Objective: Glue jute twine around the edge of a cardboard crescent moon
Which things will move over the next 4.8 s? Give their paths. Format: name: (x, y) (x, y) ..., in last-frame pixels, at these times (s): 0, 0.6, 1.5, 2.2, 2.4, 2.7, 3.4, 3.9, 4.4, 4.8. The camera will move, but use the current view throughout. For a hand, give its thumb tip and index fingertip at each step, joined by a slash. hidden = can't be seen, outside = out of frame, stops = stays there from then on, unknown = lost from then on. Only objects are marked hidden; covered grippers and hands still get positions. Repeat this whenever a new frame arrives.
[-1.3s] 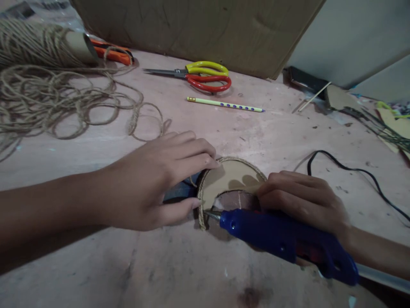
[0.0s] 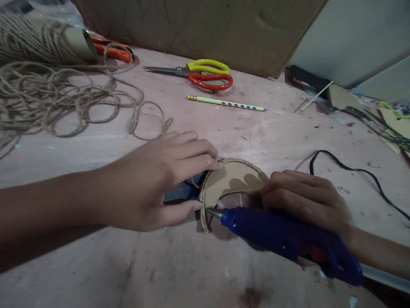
blue hot glue gun: (290, 239) (289, 235) (288, 231) (285, 226) (284, 224) (284, 222) (285, 216) (285, 211) (285, 207) (285, 205)
right hand: (256, 206)/(262, 216) (255, 206)/(262, 213) (267, 213)/(263, 214) (265, 212)/(263, 213) (269, 214)/(264, 210) (258, 221)/(264, 209) (252, 210)/(265, 205) (257, 206)/(264, 203) (258, 207)/(263, 203) (256, 204)/(266, 202)

